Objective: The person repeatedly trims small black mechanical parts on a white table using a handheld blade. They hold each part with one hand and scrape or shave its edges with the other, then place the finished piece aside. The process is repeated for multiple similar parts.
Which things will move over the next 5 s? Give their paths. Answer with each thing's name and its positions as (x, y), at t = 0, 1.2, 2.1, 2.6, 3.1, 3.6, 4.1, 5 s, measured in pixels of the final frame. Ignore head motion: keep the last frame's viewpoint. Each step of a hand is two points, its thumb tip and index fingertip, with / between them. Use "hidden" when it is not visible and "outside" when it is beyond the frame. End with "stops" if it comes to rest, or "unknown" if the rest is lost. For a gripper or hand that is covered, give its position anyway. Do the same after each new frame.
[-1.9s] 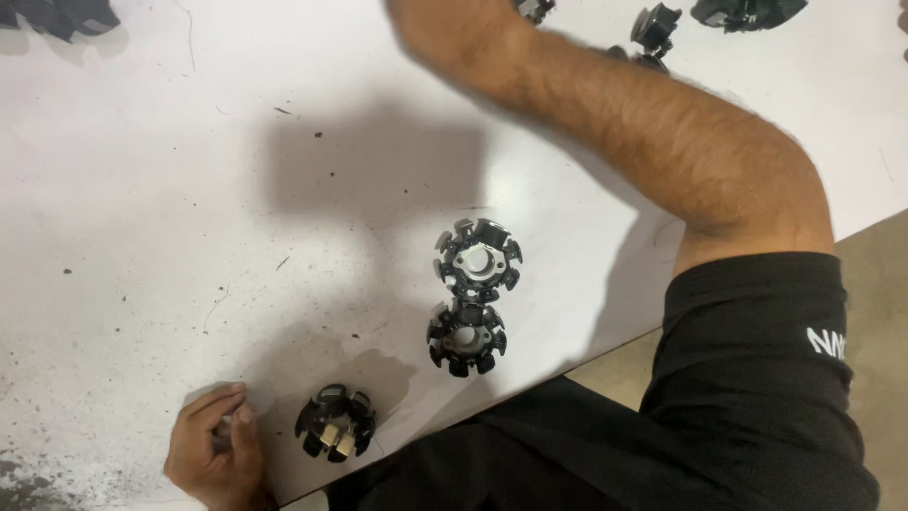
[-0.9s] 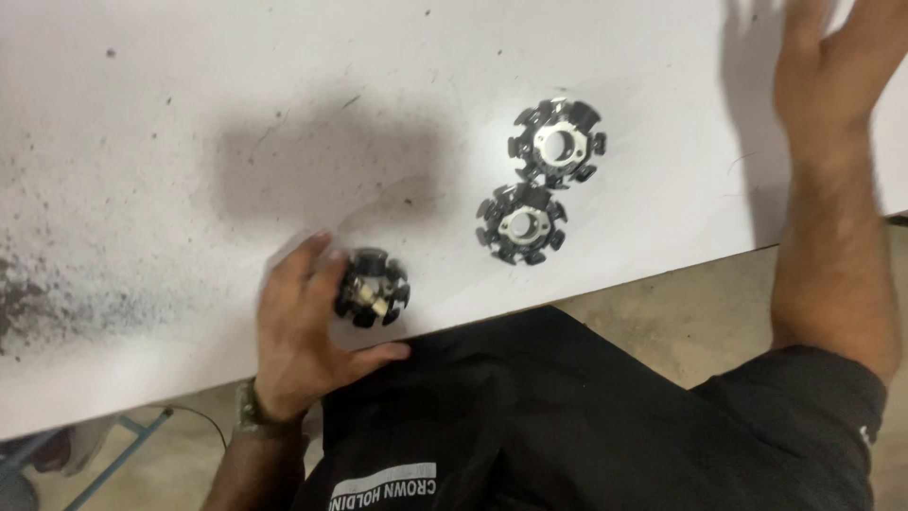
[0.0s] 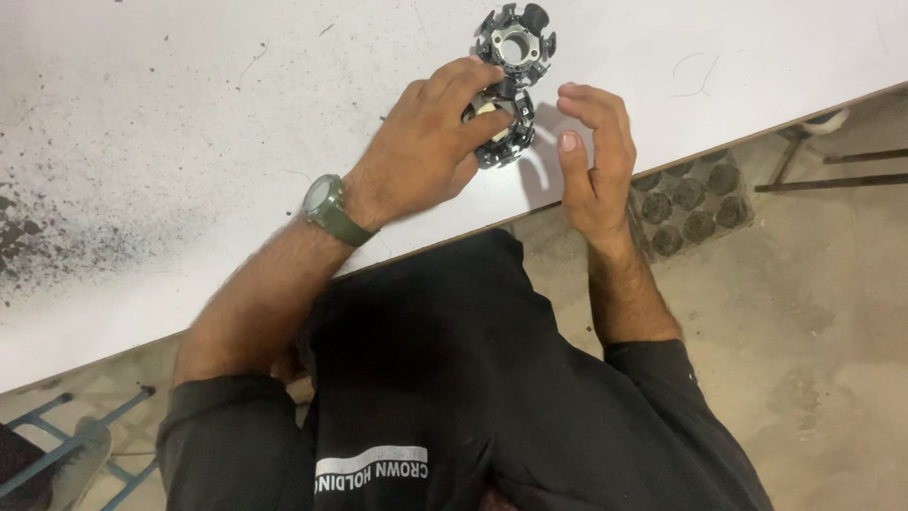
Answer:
small blade with taped handle: (490, 115) (264, 274) (448, 140) (450, 133) (438, 173) (394, 228) stops
black round stator with metal hub: hidden hidden hidden hidden (332, 231) (353, 232) stops
left hand: (463, 151)/(497, 121) (271, 272)/(263, 263) unknown
right hand: (566, 134)/(563, 100) (517, 118)/(526, 74) (465, 147)/(460, 138) (455, 140)/(461, 126) (436, 187)/(445, 169) (387, 233)/(386, 222) (387, 231)/(379, 224) (383, 235)/(376, 226)

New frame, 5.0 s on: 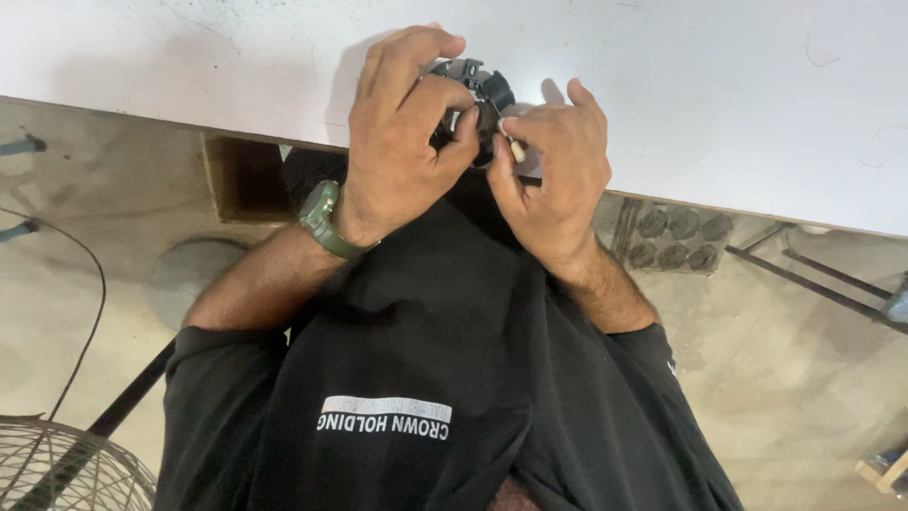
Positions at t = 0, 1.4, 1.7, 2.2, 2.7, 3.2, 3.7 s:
small blade with taped handle: (511, 141) (518, 145) (535, 118) (514, 116) (502, 134) (504, 135) (490, 113)
left hand: (468, 111)/(462, 105) (467, 114)/(460, 121) (448, 103)/(438, 80) (450, 115)/(453, 104) (453, 97)/(448, 90) (449, 103)/(443, 101) (441, 100)/(428, 99)
right hand: (501, 135)/(512, 124) (507, 130)/(512, 123) (524, 124)/(542, 111) (504, 117)/(517, 104) (489, 126)/(500, 119) (491, 127)/(500, 121) (484, 118)/(492, 115)

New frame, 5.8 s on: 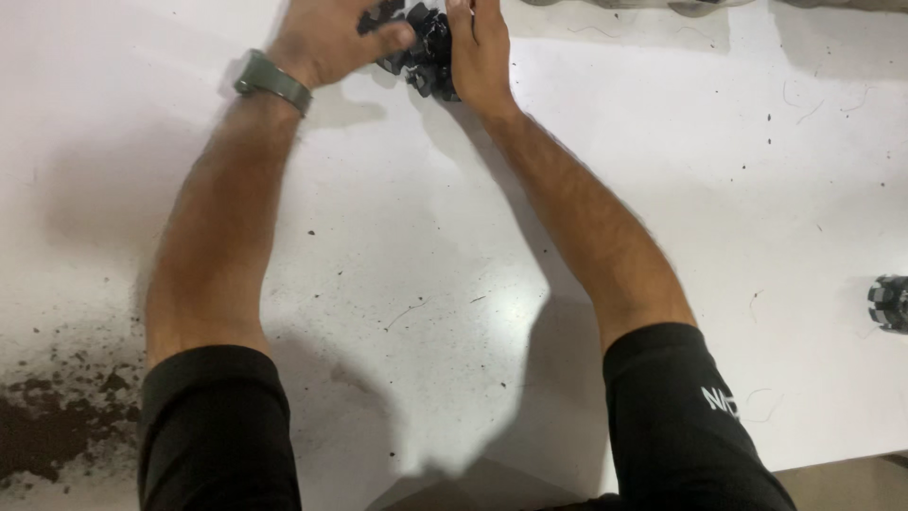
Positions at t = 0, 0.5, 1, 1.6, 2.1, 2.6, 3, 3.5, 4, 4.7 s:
small blade with taped handle: hidden (433, 238) (476, 330) (501, 440) (458, 438) (458, 436) (463, 439) (466, 494) (462, 494) (451, 495)
pile of small black bobbins: hidden (412, 257) (410, 353) (384, 353) (384, 353) hidden hidden hidden hidden hidden
small black plastic bobbin: hidden hidden hidden (396, 421) (437, 456) (438, 455) (439, 449) (444, 455) stops

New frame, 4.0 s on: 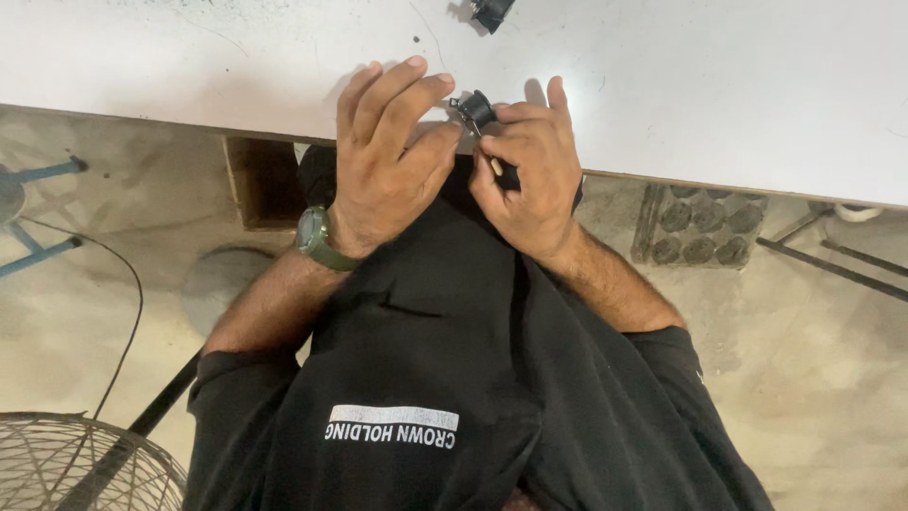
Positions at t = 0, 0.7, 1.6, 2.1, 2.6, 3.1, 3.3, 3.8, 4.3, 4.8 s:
small blade with taped handle: (490, 155) (475, 157) (510, 94) (501, 96) (504, 150) (482, 158) (535, 131) (524, 87) (523, 94) (525, 126)
small black plastic bobbin: (474, 111) (475, 114) (473, 115) (470, 123) (477, 127) (484, 132) (530, 79) hidden hidden hidden
small black plastic bobbin: (491, 13) (491, 13) (491, 13) (491, 13) (491, 13) (491, 13) (491, 13) (488, 107) (489, 119) (484, 106)
left hand: (449, 136)/(451, 134) (448, 130)/(450, 131) (444, 126)/(443, 120) (451, 133)/(450, 127) (447, 140)/(436, 138) (456, 152)/(446, 148) (484, 93)/(456, 75) (493, 116)/(441, 123) (484, 131)/(473, 106) (452, 134)/(449, 125)
right hand: (482, 150)/(490, 143) (479, 162)/(486, 166) (473, 138)/(489, 101) (477, 150)/(487, 116) (484, 162)/(498, 151) (485, 166)/(489, 165) (534, 135)/(540, 126) (491, 141)/(512, 102) (492, 143)/(504, 113) (506, 148)/(512, 127)

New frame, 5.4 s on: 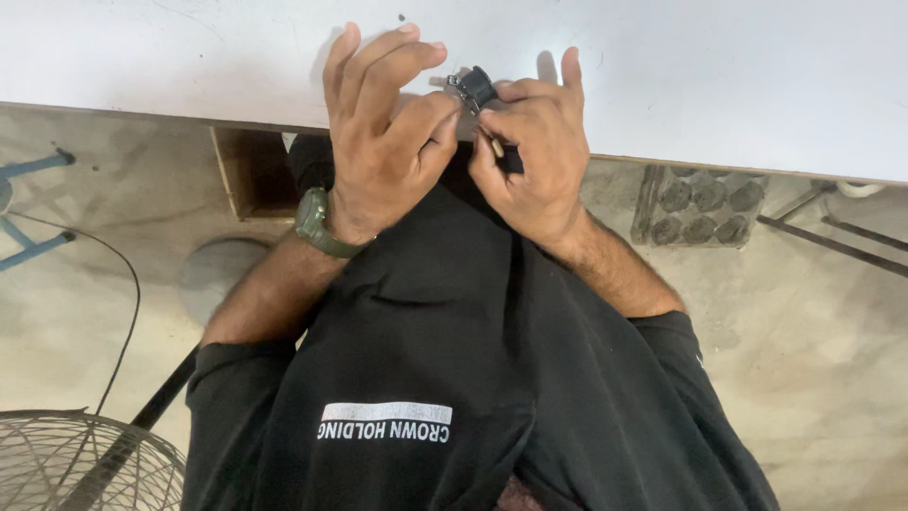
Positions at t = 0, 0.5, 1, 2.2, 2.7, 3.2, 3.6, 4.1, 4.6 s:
small blade with taped handle: (494, 142) (488, 144) (482, 145) (510, 63) (500, 79) (494, 84) (512, 123) (494, 153) (555, 95)
small black plastic bobbin: (474, 89) (475, 91) (471, 96) outside hidden hidden hidden hidden hidden
small black plastic bobbin: hidden hidden hidden (470, 95) (472, 112) (472, 117) (484, 108) (487, 112) (639, 1)
left hand: (441, 108)/(445, 107) (451, 108)/(447, 108) (446, 110)/(448, 109) (436, 102)/(457, 64) (443, 121)/(438, 113) (448, 113)/(447, 105) (453, 119)/(441, 120) (466, 127)/(456, 123) outside
right hand: (481, 130)/(489, 123) (482, 133)/(487, 127) (480, 131)/(481, 136) (474, 123)/(494, 82) (467, 135)/(486, 101) (466, 138)/(484, 107) (489, 143)/(500, 136) (485, 149)/(493, 149) (571, 107)/(559, 87)

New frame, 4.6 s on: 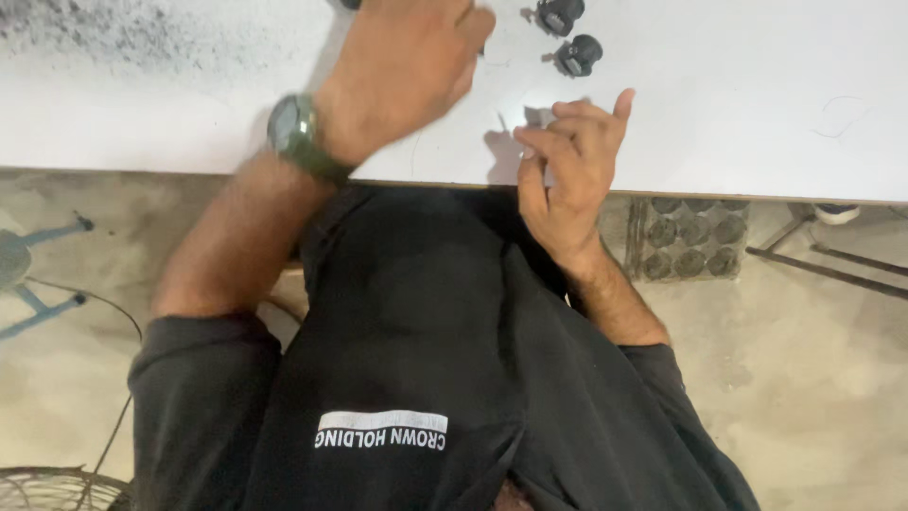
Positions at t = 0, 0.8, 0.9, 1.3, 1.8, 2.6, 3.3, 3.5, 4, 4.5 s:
small blade with taped handle: (521, 141) (484, 125) (485, 127) (478, 127) (479, 128) (480, 128) (465, 187) stops
left hand: (484, 33)/(498, 0) (446, 171)/(451, 141) (450, 174)/(450, 156) (437, 181)/(443, 150) (445, 183)/(451, 175) (433, 178)/(424, 177) (427, 169)/(426, 162) (425, 163)/(419, 168) (430, 163)/(422, 166) (421, 165)/(423, 165)
right hand: (536, 150)/(522, 134) (461, 171)/(470, 138) (457, 175)/(472, 142) (459, 180)/(470, 144) (460, 178)/(471, 148) (449, 168)/(471, 144) (458, 182)/(463, 175) (456, 180)/(460, 177) (454, 181)/(458, 178) (454, 181)/(451, 184)

